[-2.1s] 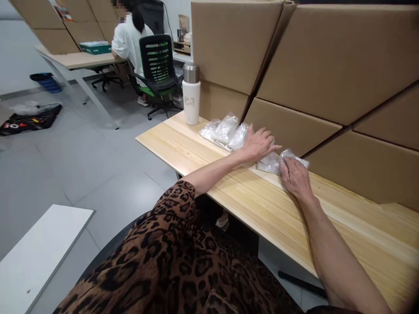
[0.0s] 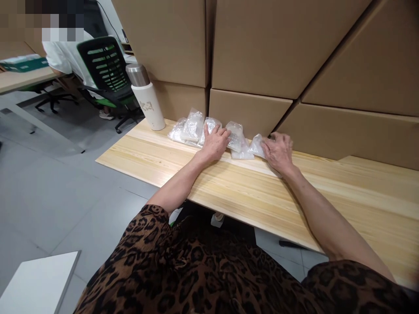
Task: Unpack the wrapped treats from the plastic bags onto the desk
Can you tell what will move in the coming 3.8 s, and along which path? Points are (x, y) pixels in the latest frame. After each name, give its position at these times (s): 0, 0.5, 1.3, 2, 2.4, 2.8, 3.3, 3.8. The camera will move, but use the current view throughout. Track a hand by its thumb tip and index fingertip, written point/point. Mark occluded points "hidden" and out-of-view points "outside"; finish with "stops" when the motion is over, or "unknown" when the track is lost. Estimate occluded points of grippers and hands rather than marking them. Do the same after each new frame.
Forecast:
clear plastic bag: (263, 146) (258, 145) (257, 149) (263, 158) stops
clear plastic bag: (193, 126) (193, 126) (194, 122) (208, 132) (220, 141) (228, 148) (219, 155) (198, 142)
left hand: (227, 138)/(231, 134) (227, 139)/(231, 135) (215, 128)/(215, 117) unknown
right hand: (262, 143)/(261, 138) (252, 144)/(249, 140) (258, 153)/(257, 145) (234, 154)/(231, 140) (214, 162)/(230, 137) (229, 161)/(233, 145) (220, 173)/(223, 150) (256, 164)/(269, 145)

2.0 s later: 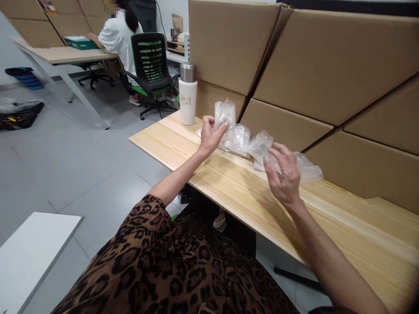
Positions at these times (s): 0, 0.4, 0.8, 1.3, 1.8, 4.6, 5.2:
clear plastic bag: (241, 136) (254, 146) (260, 154) (249, 159) (230, 142) (224, 125) (224, 125)
wrapped brown treat: hidden hidden hidden hidden hidden (285, 193) (239, 198)
right hand: (264, 162)/(265, 149) (246, 164)/(263, 145) (261, 167)/(264, 153) (249, 176)/(253, 156) (284, 177)/(300, 162) unknown

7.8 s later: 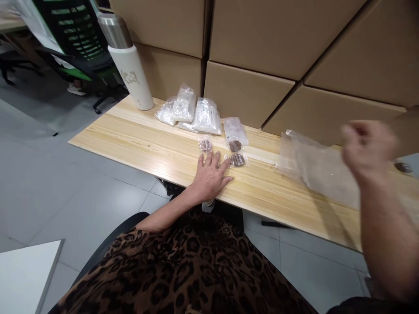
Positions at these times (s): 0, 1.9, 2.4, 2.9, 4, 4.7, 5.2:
clear plastic bag: (234, 130) hidden hidden (334, 198) (334, 198) (334, 198) hidden
clear plastic bag: (207, 115) (207, 115) (207, 115) (206, 117) (226, 108) hidden hidden
left hand: (231, 177)/(228, 160) (225, 155)/(227, 138) (224, 156)/(225, 141) (199, 132)/(195, 120) (221, 129)/(212, 119) (217, 150)/(230, 123) (214, 145)/(223, 126)

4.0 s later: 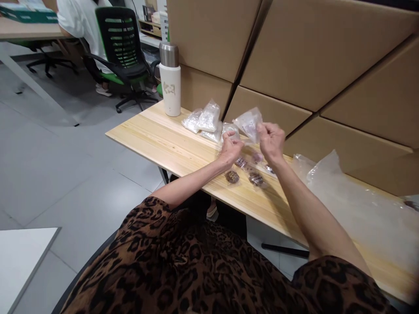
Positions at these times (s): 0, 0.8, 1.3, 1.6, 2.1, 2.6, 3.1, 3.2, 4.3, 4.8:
clear plastic bag: (248, 124) hidden hidden (342, 203) (342, 203) (342, 203) (342, 203) (342, 203) (342, 203) hidden
clear plastic bag: (209, 116) (209, 116) (209, 116) (209, 116) (209, 116) (215, 121) (242, 143) (248, 136) hidden hidden
wrapped brown treat: hidden hidden hidden hidden hidden hidden hidden hidden (231, 137) (242, 141)
left hand: (242, 142)/(233, 132) (236, 160)/(251, 137) (233, 155)/(243, 139) (229, 156)/(234, 148) (222, 149)/(227, 142) (197, 125)/(199, 124) (236, 133)/(236, 138) (243, 131)/(239, 136) (240, 137)/(234, 125) (243, 165)/(239, 147)

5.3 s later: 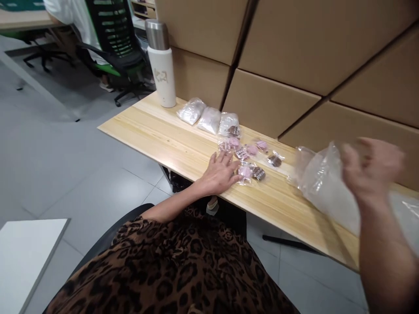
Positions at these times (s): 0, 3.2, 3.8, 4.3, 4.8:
clear plastic bag: (228, 123) hidden (291, 182) stops
clear plastic bag: (209, 120) (209, 120) (207, 121) (215, 122) (202, 108)
left hand: (242, 176)/(240, 163) (225, 142)/(214, 128) (206, 145)/(198, 135) (212, 143)/(203, 134) (234, 118)/(231, 117)

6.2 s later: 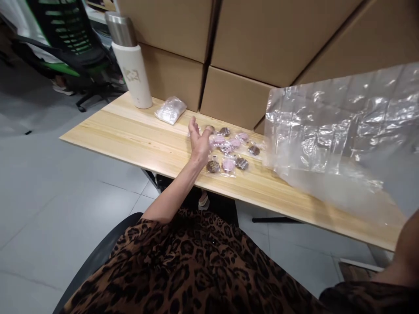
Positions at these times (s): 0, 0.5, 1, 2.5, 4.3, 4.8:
clear plastic bag: (170, 110) (170, 110) (175, 109) (218, 99) (324, 175) (324, 175)
left hand: (210, 125)/(193, 114) (204, 119)/(185, 102) (179, 124)/(165, 107) (205, 118)/(198, 118) (271, 305)/(256, 292) (282, 270)/(253, 258)

